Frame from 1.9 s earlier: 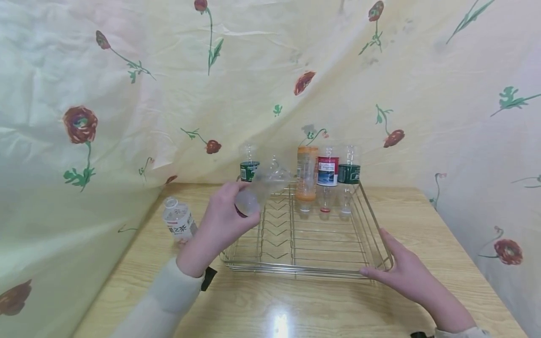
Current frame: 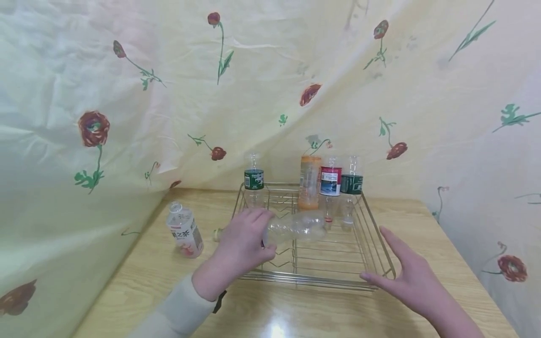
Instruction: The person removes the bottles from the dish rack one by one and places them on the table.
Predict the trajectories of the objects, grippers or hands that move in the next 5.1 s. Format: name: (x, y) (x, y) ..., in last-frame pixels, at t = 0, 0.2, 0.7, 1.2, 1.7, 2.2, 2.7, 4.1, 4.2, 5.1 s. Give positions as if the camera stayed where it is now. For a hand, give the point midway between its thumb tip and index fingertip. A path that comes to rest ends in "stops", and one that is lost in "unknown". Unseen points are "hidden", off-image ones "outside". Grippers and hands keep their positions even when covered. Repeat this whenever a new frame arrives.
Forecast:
clear bottle with purple label: (276, 229) (278, 232) (284, 239) (296, 251) (301, 255) (301, 256) (305, 257) (348, 228) (351, 227) (405, 217)
left hand: (283, 230) (287, 233) (292, 239) (301, 249) (308, 259) (311, 263) (321, 261) (250, 239) (249, 241) (247, 248)
right hand: (380, 249) (374, 248) (359, 248) (341, 251) (330, 258) (330, 262) (336, 260) (386, 245) (388, 244) (419, 242)

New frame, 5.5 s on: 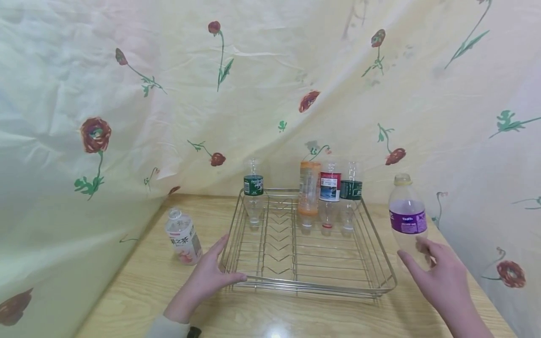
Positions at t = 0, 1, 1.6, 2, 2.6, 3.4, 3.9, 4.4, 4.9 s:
clear bottle with purple label: (408, 222) (414, 227) (410, 231) stops
right hand: (416, 248) (408, 249) (404, 250) (404, 254) (432, 248) (446, 221) (430, 213) (394, 210) (363, 207)

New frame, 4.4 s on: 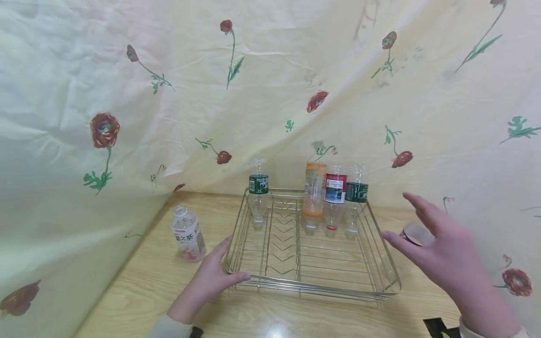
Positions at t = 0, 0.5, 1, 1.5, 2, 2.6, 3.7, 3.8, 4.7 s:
right hand: (402, 214) (370, 210) (340, 202) (319, 199) (300, 201) (290, 196) (281, 196) (281, 196) (275, 196)

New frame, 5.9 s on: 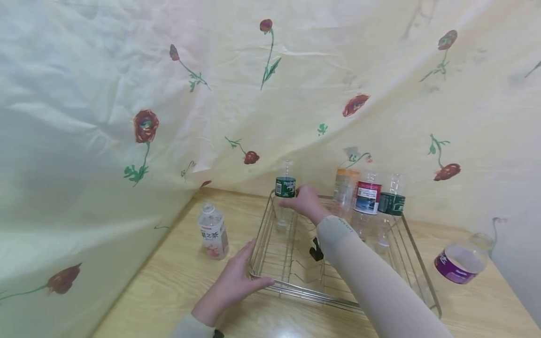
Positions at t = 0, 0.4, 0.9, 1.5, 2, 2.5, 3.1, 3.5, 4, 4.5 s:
clear bottle with green label: (285, 193) (284, 193) (282, 193) (283, 192) (285, 187) (287, 183) (287, 178) (288, 176) (292, 177) (300, 178)
right hand: (294, 200) (290, 200) (288, 198) (288, 196) (289, 193) (291, 190) (292, 186) (292, 185) (296, 187) (305, 189)

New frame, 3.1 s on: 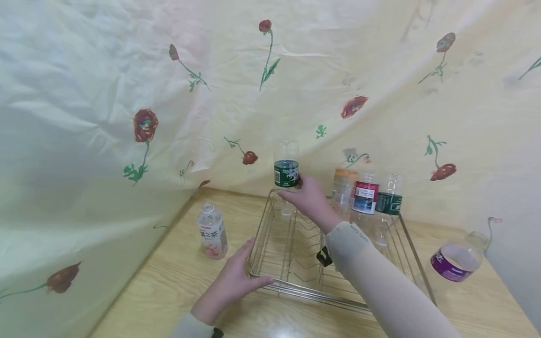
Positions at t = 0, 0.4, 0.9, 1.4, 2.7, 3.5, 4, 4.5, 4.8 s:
clear bottle with green label: (286, 177) (287, 176) (291, 177) (298, 178) (306, 193) (310, 201) (314, 206) (318, 216) (320, 222)
right hand: (290, 186) (291, 184) (295, 186) (303, 189) (316, 203) (320, 214) (326, 219) (330, 225) (335, 232)

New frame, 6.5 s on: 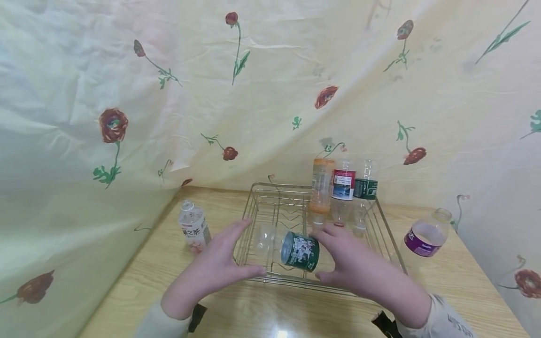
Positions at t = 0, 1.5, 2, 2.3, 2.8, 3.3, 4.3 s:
clear bottle with green label: (300, 251) (294, 272) (290, 275) (289, 275) (286, 274) (278, 271) (259, 261)
left hand: (268, 244) (293, 269) (290, 278) (289, 279) (286, 276) (278, 272) (255, 267)
right hand: (319, 255) (320, 278) (315, 281) (314, 281) (311, 278) (317, 257) (339, 249)

